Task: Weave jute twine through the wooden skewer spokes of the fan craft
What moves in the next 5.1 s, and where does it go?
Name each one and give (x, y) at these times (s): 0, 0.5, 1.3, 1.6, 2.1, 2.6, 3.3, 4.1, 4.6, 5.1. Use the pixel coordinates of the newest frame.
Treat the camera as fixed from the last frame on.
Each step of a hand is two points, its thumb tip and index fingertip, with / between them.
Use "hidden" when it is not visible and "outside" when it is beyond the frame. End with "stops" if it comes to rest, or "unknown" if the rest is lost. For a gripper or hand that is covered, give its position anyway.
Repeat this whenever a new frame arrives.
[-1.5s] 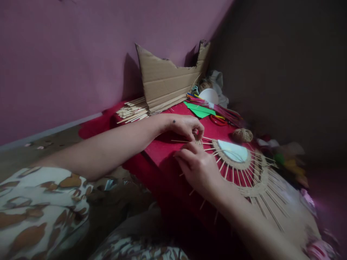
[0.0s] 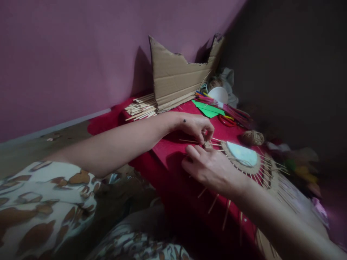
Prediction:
skewer and jute fan craft: (241, 173) (239, 163) (240, 164) (245, 166) (244, 165) (258, 176) (254, 184) (248, 182) (250, 184) (246, 177)
jute twine strand: (185, 157) (220, 170) (225, 172) (227, 171) (229, 172) (231, 184) (211, 201) (203, 207) (203, 207) (235, 188)
left hand: (202, 144)/(207, 144) (202, 144)/(206, 142) (208, 137)/(209, 132) (219, 145)/(221, 132) (209, 165)/(211, 140) (227, 160)/(229, 156) (216, 185)/(212, 187) (211, 187)/(204, 188) (208, 182)/(205, 190) (208, 179)/(215, 180)
right hand: (190, 162)/(190, 167) (228, 171)/(225, 175) (231, 174)/(229, 179) (233, 174)/(231, 179) (236, 175)/(234, 179) (238, 190)/(233, 193) (218, 210)/(211, 211) (209, 223)/(209, 229) (212, 225)/(207, 225) (247, 187)/(247, 193)

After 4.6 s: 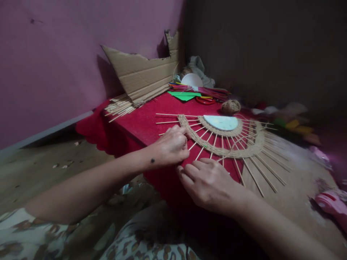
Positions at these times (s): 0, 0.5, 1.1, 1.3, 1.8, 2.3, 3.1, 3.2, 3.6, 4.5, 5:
jute twine strand: (179, 168) (210, 149) (224, 155) (223, 157) (213, 164) (209, 176) (218, 177) (221, 176) (243, 148) (251, 146) (320, 134)
left hand: (184, 150)/(181, 155) (184, 147)/(190, 146) (188, 146)/(194, 143) (200, 147)/(205, 146) (207, 153)/(210, 155) (211, 153)/(208, 158) (213, 155)/(210, 158) (212, 154)/(211, 157) (207, 154)/(206, 156) (216, 150)/(214, 146) (208, 145)/(207, 142)
right hand: (186, 177)/(186, 182) (219, 144)/(221, 149) (232, 158)/(228, 163) (232, 160)/(225, 164) (224, 171)/(217, 174) (216, 186)/(212, 190) (226, 197)/(237, 209) (231, 195)/(244, 209) (244, 151)/(252, 163) (261, 148)/(254, 151) outside/(321, 119)

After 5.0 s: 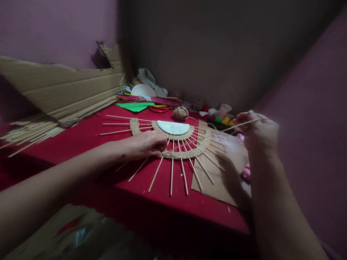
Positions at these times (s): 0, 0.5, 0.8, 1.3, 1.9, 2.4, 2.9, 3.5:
jute twine strand: (234, 127) (220, 135) (214, 139) (171, 152) (167, 170) (167, 189) (174, 195) (173, 199)
left hand: (163, 154)/(161, 151) (160, 155)/(159, 152) (160, 156)/(159, 153) (161, 157)/(161, 153) (161, 153)/(163, 151) (163, 166)/(168, 159) (160, 175)/(167, 163) (160, 176)/(167, 162)

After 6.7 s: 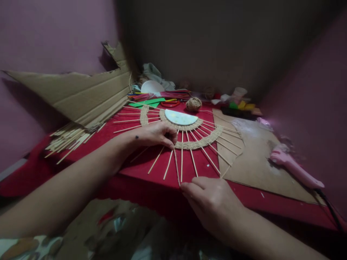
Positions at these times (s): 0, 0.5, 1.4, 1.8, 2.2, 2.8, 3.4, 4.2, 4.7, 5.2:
jute twine strand: (179, 182) (182, 179) (211, 144) (211, 144) (212, 144) (217, 169) (220, 170) (216, 166) (225, 133) (222, 135)
left hand: (176, 149)/(174, 146) (176, 149)/(174, 146) (177, 140)/(174, 140) (196, 142)/(196, 138) (199, 147)/(202, 140) (199, 147)/(207, 144) (204, 150)/(207, 151) (205, 148)/(202, 150) (203, 147)/(203, 143) (205, 148)/(212, 140)
right hand: (189, 189)/(185, 196) (200, 195)/(186, 181) (214, 141)/(214, 145) (215, 143)/(214, 146) (217, 146)/(214, 150) (228, 180)/(224, 184) (232, 175)/(234, 180) (232, 163)/(232, 168) (231, 136)/(228, 138) (225, 136)/(222, 139)

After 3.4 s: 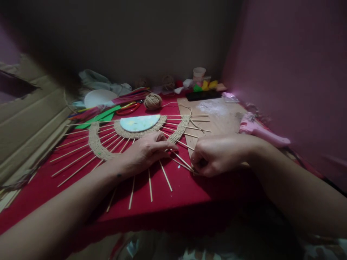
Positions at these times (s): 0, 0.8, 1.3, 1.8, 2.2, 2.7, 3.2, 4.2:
jute twine strand: (191, 170) (188, 166) (191, 123) (188, 127) (187, 128) (191, 126) (211, 139) (197, 113)
left hand: (170, 153)/(177, 152) (173, 150)/(170, 153) (169, 150)/(169, 144) (171, 151)/(177, 138) (166, 145)/(175, 143) (182, 139)/(182, 140) (182, 141)/(183, 137) (179, 139)/(179, 137)
right hand: (204, 171)/(207, 176) (202, 157)/(204, 161) (197, 126)/(196, 128) (191, 127)/(191, 131) (191, 129)/(190, 132) (199, 129)/(195, 132) (222, 144)/(218, 149) (208, 114)/(204, 116)

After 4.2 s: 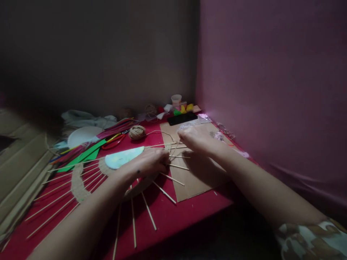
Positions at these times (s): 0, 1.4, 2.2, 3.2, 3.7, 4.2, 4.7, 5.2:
skewer and jute fan craft: (125, 173) (125, 173) (123, 172) (122, 174) (122, 174) (109, 171) (115, 172) (119, 173)
jute twine strand: (177, 141) (184, 142) (184, 137) (188, 141) (178, 131) (179, 133) (181, 137) (171, 142)
left hand: (164, 168)/(164, 165) (170, 155)/(173, 158) (167, 153)/(169, 156) (167, 154)/(169, 156) (167, 154)/(170, 157) (160, 143)/(162, 147) (165, 147)/(166, 151) (163, 149)/(167, 147)
right hand: (186, 141)/(184, 142) (189, 140)/(187, 141) (190, 135)/(187, 135) (190, 134)/(193, 137) (179, 133)/(180, 134) (171, 129)/(174, 135) (183, 133)/(179, 135) (174, 144)/(169, 146)

